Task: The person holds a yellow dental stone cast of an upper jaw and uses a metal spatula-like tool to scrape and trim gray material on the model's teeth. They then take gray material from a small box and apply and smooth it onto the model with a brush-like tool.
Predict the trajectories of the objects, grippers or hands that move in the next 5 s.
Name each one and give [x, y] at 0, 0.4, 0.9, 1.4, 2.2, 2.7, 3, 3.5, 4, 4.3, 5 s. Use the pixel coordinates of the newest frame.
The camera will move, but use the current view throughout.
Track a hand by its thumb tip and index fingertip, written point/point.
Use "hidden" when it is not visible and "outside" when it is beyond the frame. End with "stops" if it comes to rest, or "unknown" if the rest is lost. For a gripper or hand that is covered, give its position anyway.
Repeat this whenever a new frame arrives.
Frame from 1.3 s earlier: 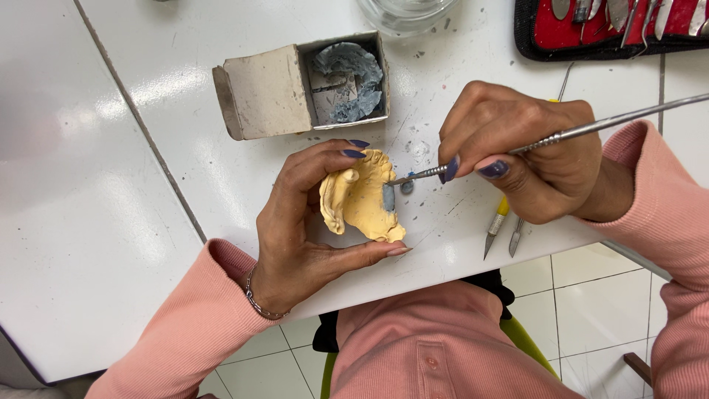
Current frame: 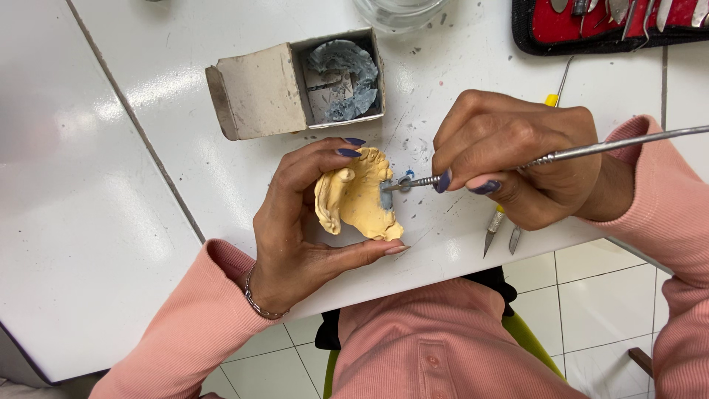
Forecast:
yellow dental stone cast: [357, 194] [356, 194] [355, 192] [355, 192] [381, 223] [364, 203] [368, 205] [371, 207] [376, 208] [377, 209] [363, 202]
long metal wax spatula: [552, 157] [553, 154] [552, 163] [591, 79] [464, 64] [466, 59] [460, 61] [458, 64] [453, 61] [452, 59] hidden
left hand: [397, 249]/[344, 158] [396, 250]/[342, 158] [395, 248]/[341, 157] [393, 244]/[339, 157] [402, 283]/[375, 178] [399, 260]/[351, 159] [401, 263]/[359, 162] [403, 267]/[363, 163] [404, 267]/[370, 163] [404, 267]/[372, 167] [400, 265]/[345, 164]
right hand: [464, 182]/[456, 175] [461, 182]/[458, 172] [460, 183]/[459, 174] [584, 78]/[551, 71] [435, 93]/[435, 100] [434, 88]/[433, 95] [428, 93]/[430, 100] [427, 97]/[427, 106] [423, 96]/[428, 115] [421, 102]/[425, 120] outside

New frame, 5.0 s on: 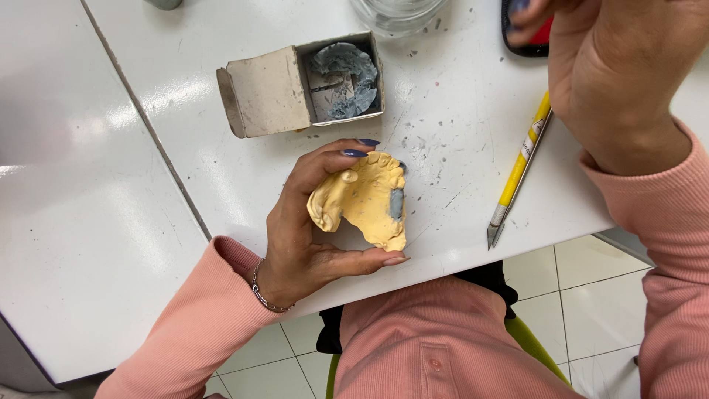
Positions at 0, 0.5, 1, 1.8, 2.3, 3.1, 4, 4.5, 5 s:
long metal wax spatula: hidden hidden hidden hidden hidden hidden [539, 104] [540, 112] [543, 120]
left hand: [399, 261]/[345, 163] [405, 259]/[359, 157] [404, 262]/[358, 160] [406, 260]/[361, 161] [405, 259]/[359, 160] [401, 246]/[351, 162] stops
right hand: outside/[544, 4] outside/[569, 7] outside/[564, 3] outside [546, 2]/[545, 24] [579, 2]/[562, 7] [474, 148]/[472, 131] [469, 153]/[464, 137] [469, 153]/[467, 140]

